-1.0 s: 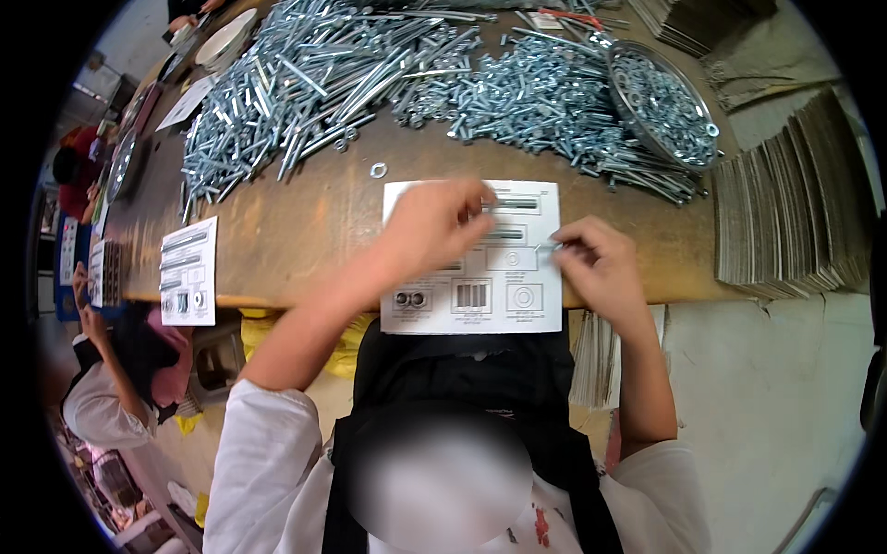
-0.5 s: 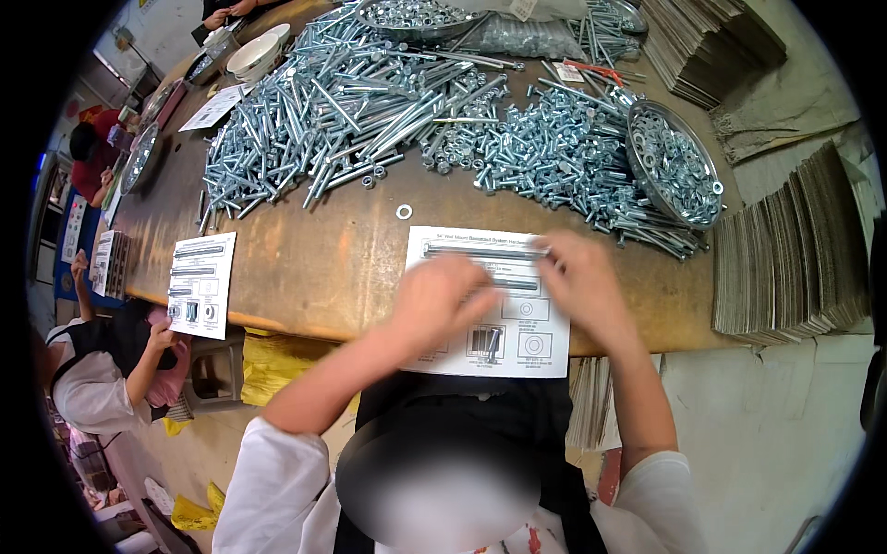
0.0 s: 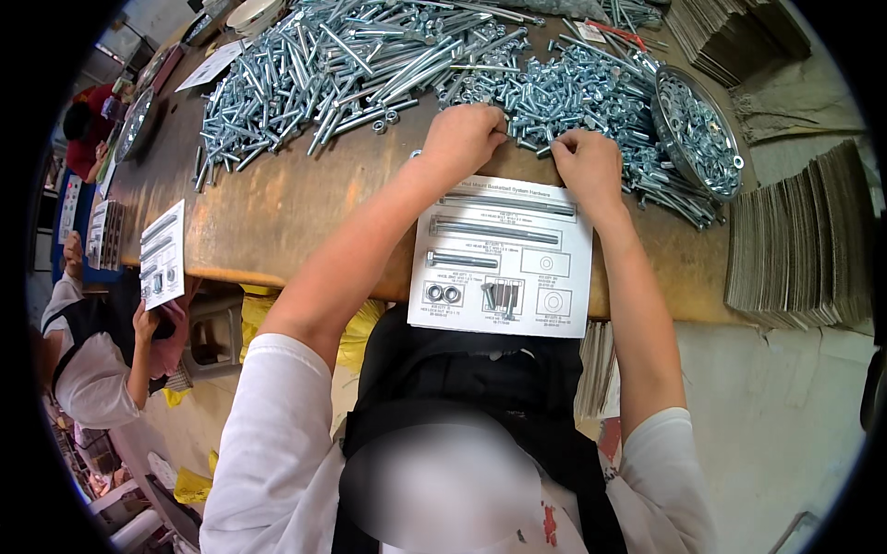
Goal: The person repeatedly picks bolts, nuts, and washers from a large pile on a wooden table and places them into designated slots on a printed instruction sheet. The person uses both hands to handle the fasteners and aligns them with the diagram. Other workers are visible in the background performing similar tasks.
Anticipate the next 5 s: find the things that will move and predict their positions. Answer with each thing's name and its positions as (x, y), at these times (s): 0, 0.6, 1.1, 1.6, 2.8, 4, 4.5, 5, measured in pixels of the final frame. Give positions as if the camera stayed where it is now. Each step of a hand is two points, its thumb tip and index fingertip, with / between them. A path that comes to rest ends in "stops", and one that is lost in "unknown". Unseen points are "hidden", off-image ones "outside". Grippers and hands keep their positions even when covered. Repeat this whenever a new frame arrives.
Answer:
short silver bolt: hidden (480, 293) (493, 293) hidden hidden hidden (501, 296) (501, 296)
short silver bolt: (546, 150) (492, 297) (515, 300) (515, 295) hidden hidden (516, 298) (516, 298)
flat metal washer: hidden hidden hidden hidden hidden (572, 263) (569, 303) (554, 303)
left hand: (501, 137)/(497, 131) (472, 317)/(474, 311) (486, 317)/(486, 305) (500, 315)/(505, 277) (498, 329)/(502, 282) (561, 231)/(584, 270) (572, 382)/(574, 411) (401, 306)/(401, 302)
right hand: (560, 144)/(559, 144) (496, 286)/(503, 284) (539, 273)/(538, 269) (522, 288)/(522, 281) (610, 233)/(611, 223) (575, 273)/(584, 211) (567, 313)/(575, 290) (607, 207)/(600, 189)

